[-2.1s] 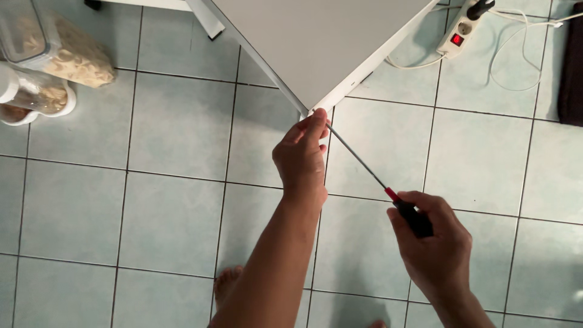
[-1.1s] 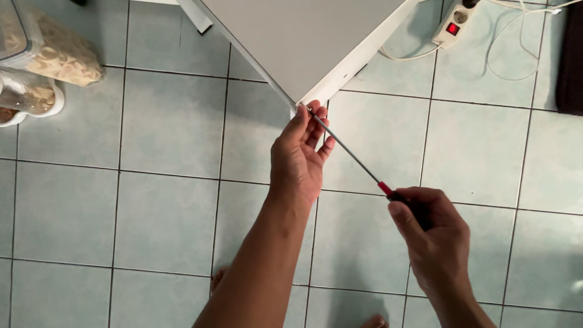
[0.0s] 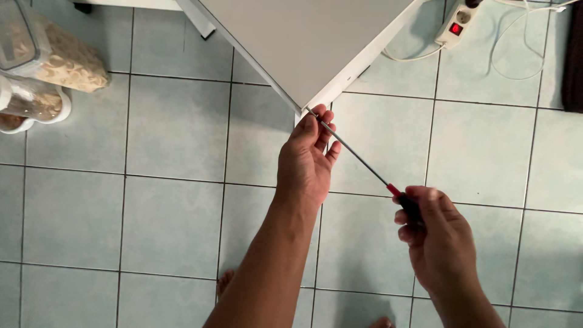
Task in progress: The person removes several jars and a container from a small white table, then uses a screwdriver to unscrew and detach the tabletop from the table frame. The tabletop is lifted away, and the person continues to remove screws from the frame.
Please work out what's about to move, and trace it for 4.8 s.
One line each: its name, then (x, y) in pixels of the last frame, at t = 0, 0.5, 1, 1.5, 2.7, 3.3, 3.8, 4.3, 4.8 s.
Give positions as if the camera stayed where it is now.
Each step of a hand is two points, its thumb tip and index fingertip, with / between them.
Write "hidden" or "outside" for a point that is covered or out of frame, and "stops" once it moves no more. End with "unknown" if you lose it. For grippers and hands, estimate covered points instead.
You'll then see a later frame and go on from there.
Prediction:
screwdriver with red and black handle: (384, 182) (387, 180) (386, 181) (391, 179) (383, 197) (374, 174) (371, 165) (376, 160) (370, 162)
silver screw: (311, 111) (311, 108) (311, 103) (316, 107) (291, 157) (294, 200) (289, 192) (292, 194) (297, 197)
small white table: (310, 40) (310, 40) (310, 40) (310, 40) (310, 40) (310, 40) (310, 40) (295, 36) (321, 62)
left hand: (311, 113)/(321, 109) (313, 110)/(322, 109) (316, 105)/(320, 108) (318, 106)/(327, 106) (301, 165)/(304, 165) (289, 204)/(289, 205) (286, 197)/(284, 192) (298, 145)/(287, 134) (282, 160)/(270, 159)
right hand: (427, 192)/(410, 191) (409, 203)/(416, 188) (411, 199)/(407, 196) (429, 195)/(415, 193) (413, 219)/(408, 210) (383, 199)/(372, 191) (383, 186)/(372, 182) (388, 179)/(376, 177) (384, 180)/(372, 180)

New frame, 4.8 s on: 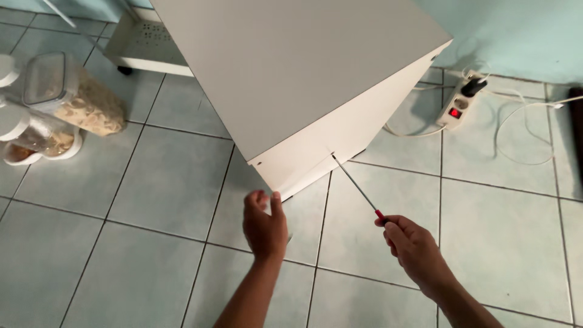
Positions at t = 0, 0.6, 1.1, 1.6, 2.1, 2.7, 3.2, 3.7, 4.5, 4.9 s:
screwdriver with red and black handle: (373, 206) (376, 206) (376, 207) (376, 205) (378, 203) (376, 200) (371, 195) (365, 192) stops
left hand: (277, 194)/(266, 193) (330, 136)/(338, 104) (327, 167)/(333, 82) (322, 162)/(333, 80) (322, 162)/(336, 78) (327, 163)/(337, 79) (319, 162)/(330, 78) (315, 159)/(326, 81) (357, 182)/(359, 189) (355, 180)/(359, 184)
right hand: (389, 227)/(375, 228) (390, 226)/(377, 227) (389, 226)/(376, 227) (389, 220)/(377, 222) (391, 215)/(377, 218) (379, 211)/(378, 212) (372, 215)/(365, 208) (374, 214)/(368, 198) (369, 214)/(366, 203) (373, 216)/(370, 214)

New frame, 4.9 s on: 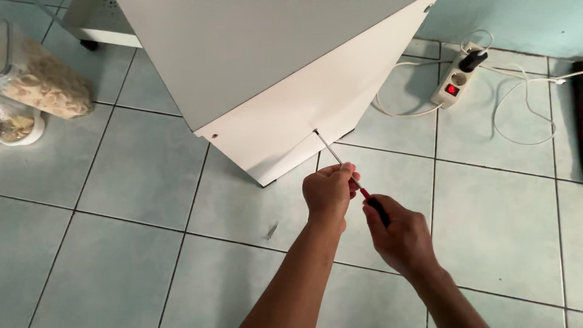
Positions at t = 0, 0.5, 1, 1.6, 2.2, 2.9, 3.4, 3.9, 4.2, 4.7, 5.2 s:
left hand: (349, 167)/(354, 172) (343, 164)/(353, 168) (341, 165)/(353, 164) (343, 161)/(353, 159) (343, 156)/(355, 157) (340, 155)/(354, 153) (338, 155)/(352, 151) (322, 126)/(325, 129) (318, 131)/(326, 132) (317, 128)/(321, 129) (319, 125)/(322, 128)
right hand: (370, 209)/(366, 208) (374, 208)/(367, 201) (375, 209)/(376, 225) (386, 213)/(377, 229) (380, 215)/(386, 217) (383, 211)/(378, 208) (383, 207)/(369, 212) (387, 210)/(389, 205) (387, 206)/(382, 200) (381, 200)/(376, 198) (370, 203)/(373, 208)

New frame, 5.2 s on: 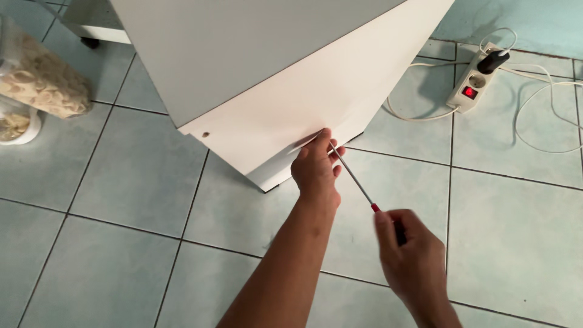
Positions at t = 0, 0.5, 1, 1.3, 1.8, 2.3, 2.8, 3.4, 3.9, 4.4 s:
right hand: (380, 218)/(383, 224) (372, 220)/(386, 227) (381, 220)/(388, 224) (379, 221)/(389, 219) (380, 220)/(389, 216) (386, 217)/(391, 220) (383, 216)/(395, 215) (382, 216)/(393, 216) (382, 218)/(395, 212) (379, 215)/(393, 207)

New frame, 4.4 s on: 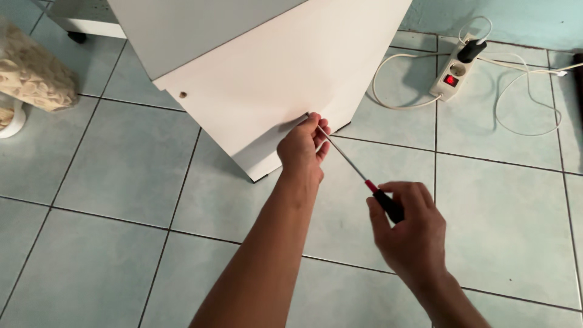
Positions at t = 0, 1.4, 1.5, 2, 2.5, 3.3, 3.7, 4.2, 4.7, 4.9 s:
silver screw: (310, 115) (306, 111) (305, 111) (307, 110) (306, 111) (304, 108) (302, 109) (304, 110) (301, 108) (311, 131)
left hand: (314, 115)/(318, 119) (309, 113)/(317, 110) (308, 112)/(317, 109) (310, 109)/(318, 112) (310, 111)/(313, 114) (307, 110)/(318, 106) (307, 114)/(312, 112) (314, 110)/(315, 112) (314, 125)/(317, 117) (312, 143)/(310, 141)
right hand: (370, 198)/(383, 190) (366, 197)/(377, 186) (365, 195)/(374, 187) (363, 198)/(378, 179) (365, 195)/(372, 186) (364, 196)/(371, 186) (363, 195)/(366, 190) (364, 194)/(365, 191) (364, 197)/(365, 194) (362, 199)/(364, 196)

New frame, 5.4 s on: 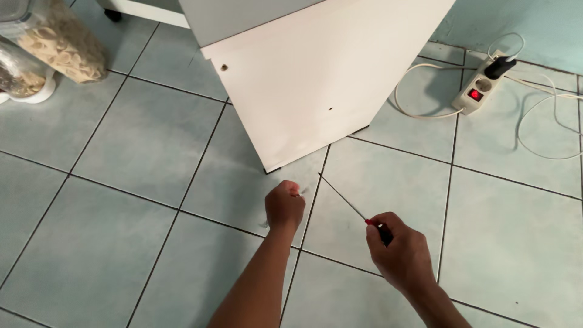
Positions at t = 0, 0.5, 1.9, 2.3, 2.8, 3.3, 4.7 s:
screwdriver with red and black handle: (363, 217) (392, 186) (492, 146) (491, 145) (497, 142) (489, 144) (514, 137)
silver screw: (299, 193) hidden (326, 227) stops
silver screw: outside outside outside outside outside (476, 6) (479, 5)
left hand: (301, 197)/(296, 190) (334, 148)/(340, 138) (404, 36)/outside (401, 34)/outside (404, 38)/outside (403, 38)/outside (408, 53)/outside
right hand: (370, 228)/(374, 226) (405, 213)/(408, 193) (510, 185)/(501, 165) (507, 185)/(498, 167) (529, 168)/(491, 154) (489, 178)/(489, 150) (519, 156)/(495, 105)

